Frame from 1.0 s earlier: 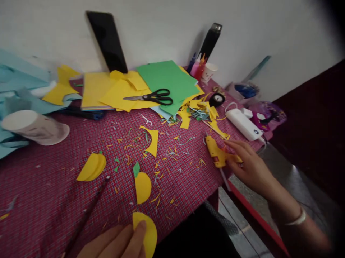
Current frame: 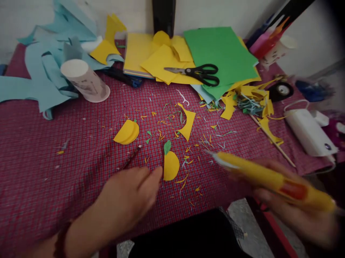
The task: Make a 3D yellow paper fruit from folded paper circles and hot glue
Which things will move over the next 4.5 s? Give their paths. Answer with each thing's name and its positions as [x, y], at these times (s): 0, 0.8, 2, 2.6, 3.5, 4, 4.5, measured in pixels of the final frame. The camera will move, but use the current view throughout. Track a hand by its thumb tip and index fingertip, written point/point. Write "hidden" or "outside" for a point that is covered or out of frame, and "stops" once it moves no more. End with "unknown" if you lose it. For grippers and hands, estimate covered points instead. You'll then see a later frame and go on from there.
yellow hot glue gun: [249, 159] [210, 167] [210, 178] [214, 186] [214, 170] [220, 165] [224, 178]
left hand: [150, 182]/[158, 170] [156, 190]/[170, 179] [153, 204]/[171, 187] [156, 209]/[170, 190] [154, 200]/[171, 186] stops

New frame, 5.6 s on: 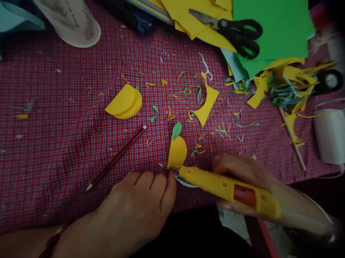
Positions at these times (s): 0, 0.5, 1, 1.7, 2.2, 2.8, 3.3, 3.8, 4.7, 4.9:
yellow hot glue gun: [234, 191] [237, 180] [237, 190] [235, 194] [245, 192] [239, 170] [232, 167] [273, 162] [274, 150] [274, 150]
folded yellow paper circle: [121, 100] [121, 100] [121, 100] [121, 100] [121, 100] [121, 100] [121, 100] [121, 100] [181, 194] [184, 180]
left hand: [152, 195]/[172, 180] [151, 196]/[174, 177] [150, 197]/[170, 180] [150, 197]/[171, 179] [149, 196]/[172, 179] [149, 195]/[171, 179] [148, 196]/[170, 180] [163, 192]/[175, 165] [194, 224]/[177, 171] [160, 215]/[183, 183]
right hand: [214, 205]/[220, 188] [215, 191]/[218, 177] [218, 202]/[224, 187] [217, 203]/[222, 190] [224, 198]/[229, 188] [216, 175]/[223, 167] [213, 178]/[218, 167] [258, 168]/[275, 136] [218, 232]/[218, 232] [216, 202]/[221, 204]

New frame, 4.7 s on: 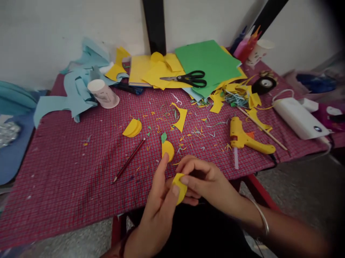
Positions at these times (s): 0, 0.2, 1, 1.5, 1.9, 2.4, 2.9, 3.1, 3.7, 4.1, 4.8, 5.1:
folded yellow paper circle: [180, 188] [180, 175] [179, 174] [179, 183] [177, 186] [177, 155] [169, 150] stops
left hand: [173, 183]/[162, 156] [150, 172]/[169, 165] [172, 182]/[171, 194] [166, 179]/[175, 192] [174, 181]/[176, 190] [151, 179]/[155, 170] [158, 177]/[160, 165] [158, 177]/[160, 165] [157, 174]/[161, 163] [161, 176]/[166, 162] stops
right hand: [180, 177]/[184, 180] [181, 164]/[187, 167] [192, 163]/[190, 163] [186, 179]/[180, 182] [183, 178]/[181, 175] [179, 146]/[179, 155] [172, 144]/[171, 150] [172, 144]/[171, 150] [173, 144]/[171, 150] [173, 145]/[171, 150] stops

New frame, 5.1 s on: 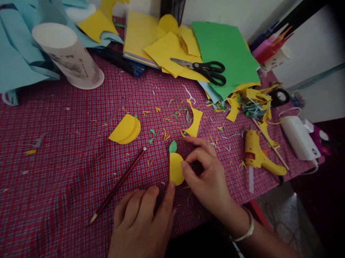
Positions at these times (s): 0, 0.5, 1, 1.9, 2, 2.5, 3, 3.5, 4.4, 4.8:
yellow hot glue gun: [258, 154] [258, 154] [258, 154] [258, 154] [258, 154] [258, 154] hidden hidden [219, 167] [222, 166]
folded yellow paper circle: [123, 128] [123, 128] [123, 128] [123, 128] [123, 128] [124, 127] [124, 126] [108, 120] [103, 126] [103, 126]
left hand: [164, 204]/[172, 186] [164, 205]/[172, 187] [166, 205]/[173, 187] [167, 202]/[174, 185] [166, 209]/[173, 190] [124, 141]/[125, 135] [117, 136]/[118, 134] [99, 127]/[96, 128] [184, 195]/[180, 181] [185, 192]/[182, 179]
right hand: [187, 163]/[188, 168] [187, 162]/[187, 168] [189, 176]/[181, 162] [189, 189]/[170, 173] [191, 192]/[172, 178] [252, 175]/[253, 157] unknown

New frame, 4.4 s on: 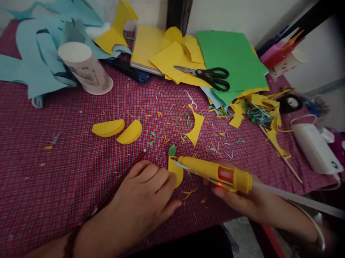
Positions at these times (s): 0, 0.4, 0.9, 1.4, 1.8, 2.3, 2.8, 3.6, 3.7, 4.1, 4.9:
yellow hot glue gun: [217, 173] [221, 172] [223, 174] [228, 177] [228, 178] [234, 190] [232, 205] [224, 198] [222, 195] [218, 183] [218, 180]
left hand: [180, 198]/[176, 184] [180, 195]/[179, 183] [179, 193]/[179, 182] [179, 193]/[179, 182] [177, 192]/[176, 183] [165, 184]/[174, 184] [160, 181]/[173, 183] [158, 183]/[164, 190] [156, 183]/[163, 191] stops
right hand: [213, 187]/[209, 183] [217, 187]/[209, 180] [217, 189]/[211, 184] [221, 191]/[215, 185] [221, 192]/[218, 188] [229, 206]/[223, 200] [225, 217]/[232, 216] [219, 215]/[210, 206] [219, 215]/[207, 201] [212, 204]/[201, 192] [213, 201]/[201, 186]

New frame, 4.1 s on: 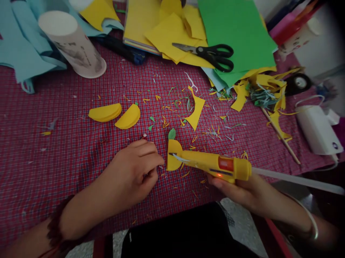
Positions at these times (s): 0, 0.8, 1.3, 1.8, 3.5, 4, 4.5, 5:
yellow hot glue gun: [217, 164] [217, 162] [218, 161] [223, 179] hidden hidden [319, 173] [319, 173]
folded yellow paper circle: [105, 113] [105, 113] [105, 113] [105, 113] [105, 113] [102, 101] [108, 121] [106, 143]
left hand: [157, 164]/[166, 169] [156, 164]/[165, 171] [157, 163]/[165, 169] [159, 163]/[165, 169] [88, 126]/[90, 115] [92, 104]/[94, 111] [102, 126]/[94, 117] [100, 138]/[93, 122]
right hand: [211, 182]/[201, 173] [212, 180]/[201, 168] [211, 179]/[200, 167] [217, 192]/[207, 184] unknown

